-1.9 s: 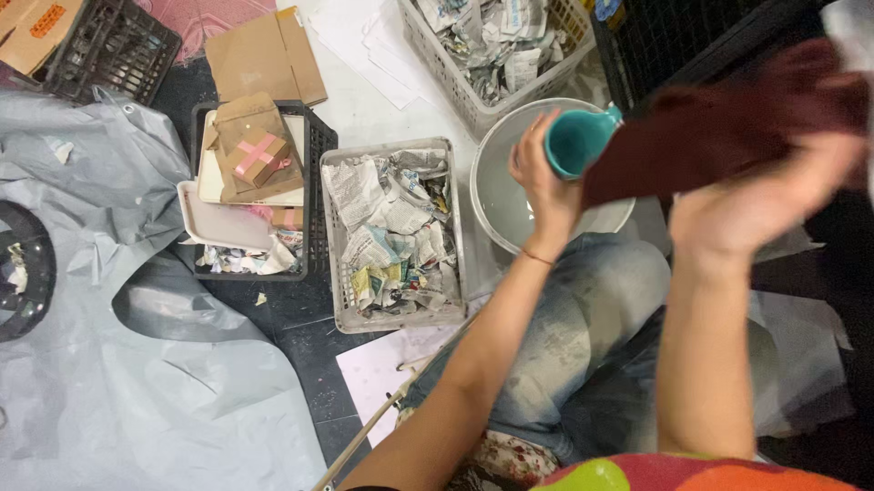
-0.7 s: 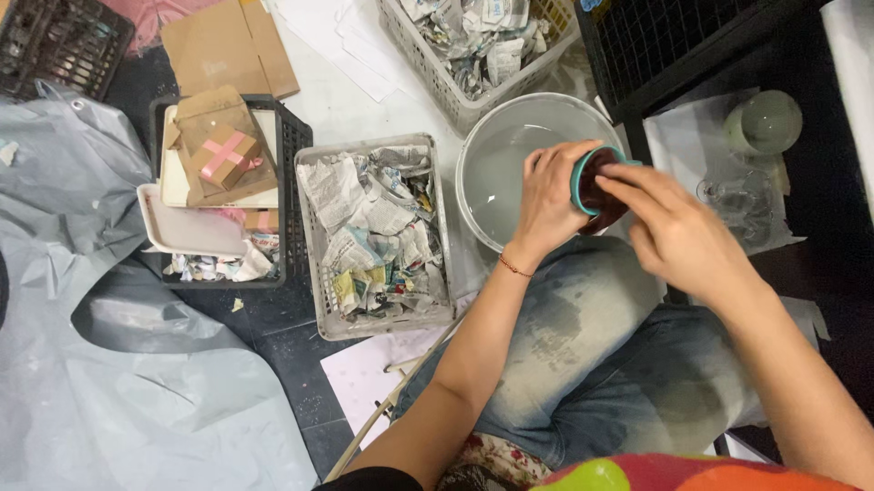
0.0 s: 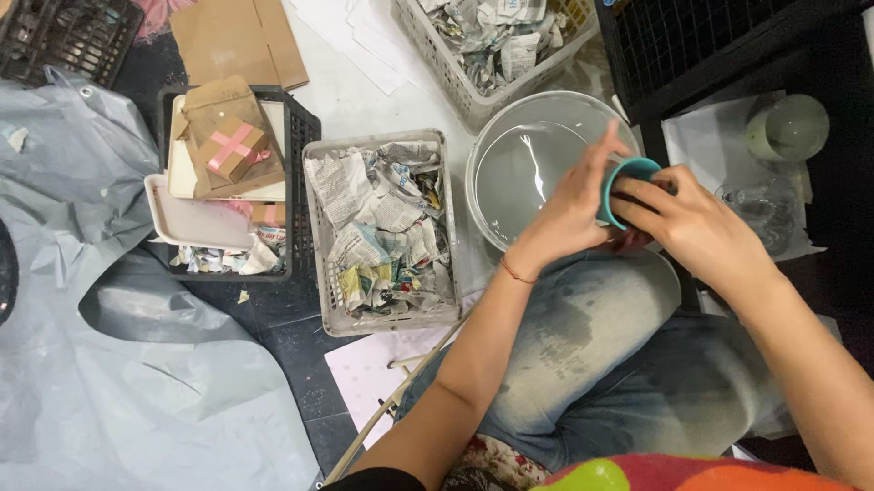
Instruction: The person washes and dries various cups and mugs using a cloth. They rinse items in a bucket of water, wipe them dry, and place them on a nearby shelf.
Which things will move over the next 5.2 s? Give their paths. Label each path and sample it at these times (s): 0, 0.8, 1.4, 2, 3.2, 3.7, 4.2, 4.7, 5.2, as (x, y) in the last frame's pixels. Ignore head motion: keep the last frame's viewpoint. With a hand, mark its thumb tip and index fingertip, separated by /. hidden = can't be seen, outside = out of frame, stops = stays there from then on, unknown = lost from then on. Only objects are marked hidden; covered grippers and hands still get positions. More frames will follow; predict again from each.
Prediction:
teal mug: (628, 191) (588, 199) (585, 202) (589, 202) (557, 193) (570, 217) (597, 207) (570, 189) (590, 213)
maroon cloth: (634, 205) (608, 251) (588, 259) (613, 231) (684, 178) (615, 188) (624, 178) (641, 210) (568, 248)
left hand: (633, 241)/(610, 119) (565, 166)/(569, 175) (558, 161)/(568, 174) (563, 177)/(570, 178) (511, 157)/(536, 160) (550, 169)/(568, 180) (563, 171)/(570, 179) (534, 157)/(549, 167) (564, 175)/(574, 183)
right hand: (648, 238)/(621, 207) (614, 251)/(598, 219) (593, 253)/(595, 214) (575, 233)/(581, 220) (740, 189)/(694, 148) (592, 223)/(639, 153) (614, 208)/(616, 171) (632, 235)/(682, 180) (561, 247)/(578, 230)

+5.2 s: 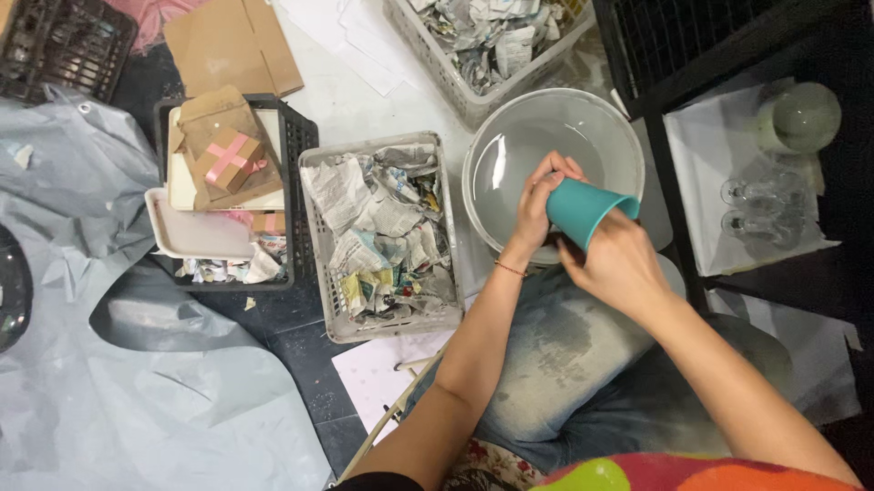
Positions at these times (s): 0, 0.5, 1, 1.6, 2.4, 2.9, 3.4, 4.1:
teal mug: (587, 213) (584, 204) (560, 200) (565, 201) (566, 196) (570, 205) (584, 258) (621, 241)
maroon cloth: (565, 248) (556, 254) (667, 240) (598, 196) (590, 228) (660, 192) (591, 174) (679, 210)
left hand: (560, 175)/(571, 183) (551, 168)/(562, 174) (533, 158)/(551, 168) (548, 168)/(558, 177) (534, 160)/(547, 169) (539, 160)/(560, 169) (578, 192)/(591, 200) (598, 281)/(616, 207)
right hand: (559, 248)/(575, 230) (563, 237)/(571, 219) (694, 218)/(716, 209) (591, 235)/(589, 223) (585, 204)/(569, 194) (660, 226)/(676, 183) (605, 230)/(584, 209) (636, 215)/(659, 194)

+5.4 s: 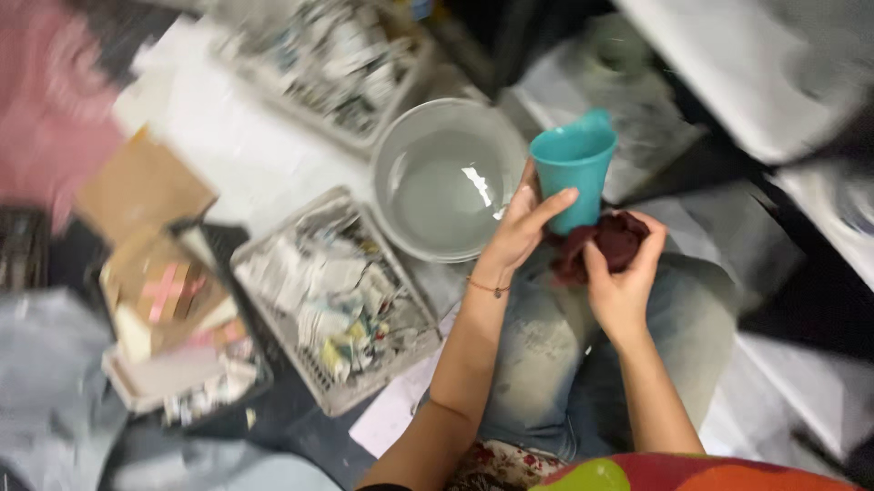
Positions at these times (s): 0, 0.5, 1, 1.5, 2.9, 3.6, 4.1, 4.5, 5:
teal mug: (574, 170) (801, 421) outside outside outside outside outside outside outside
maroon cloth: (604, 243) (766, 473) outside outside outside outside outside outside outside
left hand: (567, 191)/(560, 145) (777, 394)/(783, 389) outside outside outside outside outside outside outside
right hand: (589, 244)/(626, 210) (796, 463)/(774, 444) outside outside outside outside outside outside outside

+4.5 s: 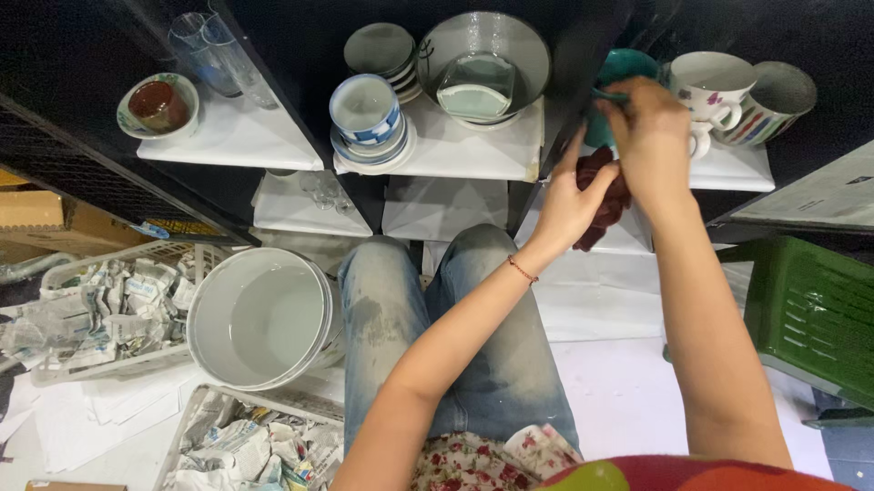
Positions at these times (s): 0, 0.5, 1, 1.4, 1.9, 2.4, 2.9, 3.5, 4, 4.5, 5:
teal mug: (621, 82) (613, 73) (615, 65) (619, 67) (609, 80) stops
maroon cloth: (602, 195) (599, 203) (602, 205) (599, 206) (568, 217) (381, 265) (263, 323) (201, 378) (264, 325) (286, 261) (306, 265)
left hand: (611, 169)/(583, 130) (597, 166)/(580, 133) (600, 170)/(580, 136) (600, 167)/(588, 137) (571, 202)/(574, 179) (355, 246)/(364, 241) (274, 341)/(263, 322) (201, 375)/(176, 367) (293, 331)/(246, 310) (287, 270)/(277, 258) (300, 286)/(285, 269)
right hand: (608, 105)/(617, 95) (594, 85)/(597, 79) (587, 104)/(600, 91) (592, 109)/(603, 88) (588, 182)/(592, 154) (400, 240)/(405, 241) (271, 294)/(275, 273) (263, 373)/(208, 338) (269, 316)/(264, 318) (316, 280)/(295, 229) (324, 257)/(302, 238)

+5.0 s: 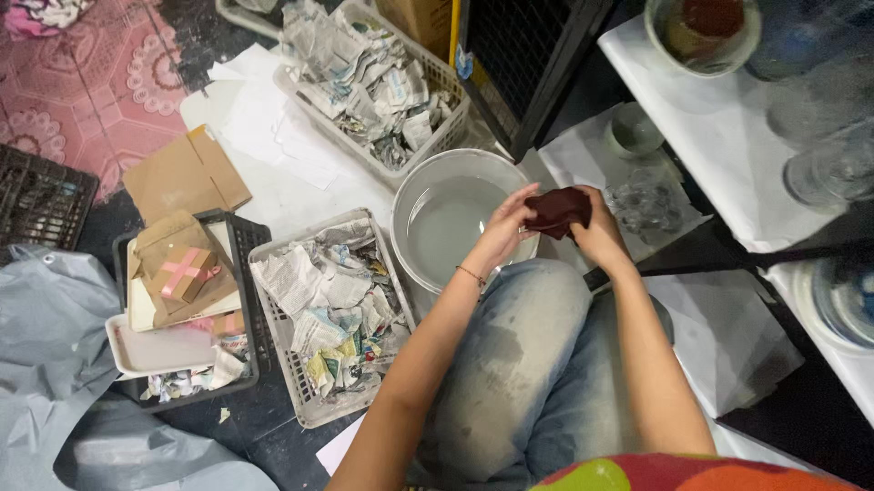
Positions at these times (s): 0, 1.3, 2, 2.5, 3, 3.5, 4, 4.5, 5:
maroon cloth: (559, 211) (552, 237) (553, 245) stops
clear glass tumbler: (830, 169) (830, 169) (830, 169) (830, 169) (830, 169) (830, 169) (830, 169) (830, 169) (829, 191)
left hand: (529, 215)/(532, 188) (576, 181)/(581, 162) (774, 252)/(807, 236) (758, 317)/(762, 294) (779, 320)/(810, 273) (713, 262)/(751, 200) (637, 214)/(669, 179) (767, 232)/(811, 161) (843, 214)/outside
right hand: (574, 221)/(579, 188) (562, 225)/(570, 204) (713, 288)/(726, 275) (834, 328)/outside (832, 295)/outside (736, 243)/(769, 216) (668, 230)/(688, 178) (839, 193)/outside outside

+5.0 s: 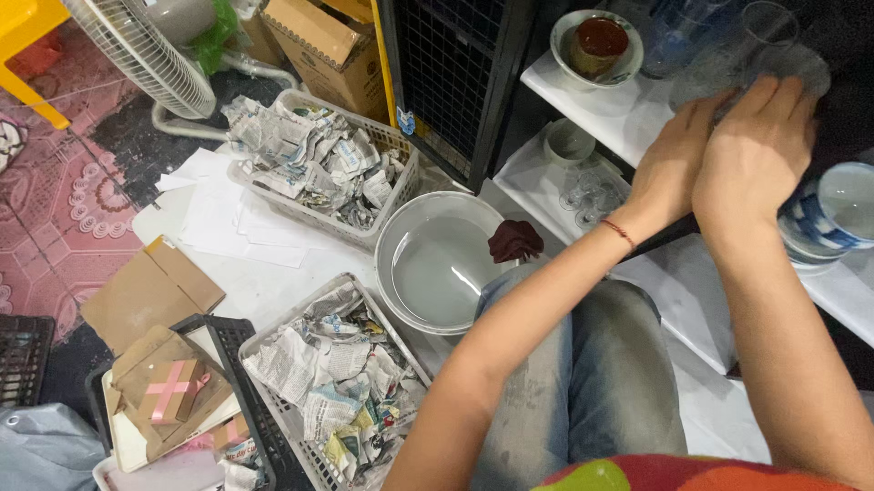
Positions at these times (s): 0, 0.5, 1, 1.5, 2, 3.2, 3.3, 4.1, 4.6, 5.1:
clear glass tumbler: (701, 143) (695, 157) (631, 164) (625, 172) (510, 212) (448, 289) (446, 282) (452, 282) stops
clear stemmed glass: hidden (734, 129) (740, 125) (712, 141) (588, 218) (473, 269) (476, 270) hidden hidden hidden
left hand: (721, 156)/(719, 94) (709, 186)/(686, 115) (648, 197)/(615, 130) (660, 195)/(615, 134) (537, 227)/(506, 185) (465, 279)/(433, 284) (462, 286)/(435, 285) (451, 286)/(447, 285) (450, 282)/(457, 284) (447, 271)/(458, 272)
right hand: (742, 128)/(760, 105) (721, 164)/(714, 147) (777, 146)/(770, 116) (755, 142)/(746, 114) (595, 233)/(599, 225) (472, 270)/(468, 263) (469, 270)/(472, 267) (463, 271)/(461, 267) (450, 262)/(444, 257) (464, 280)/(448, 251)

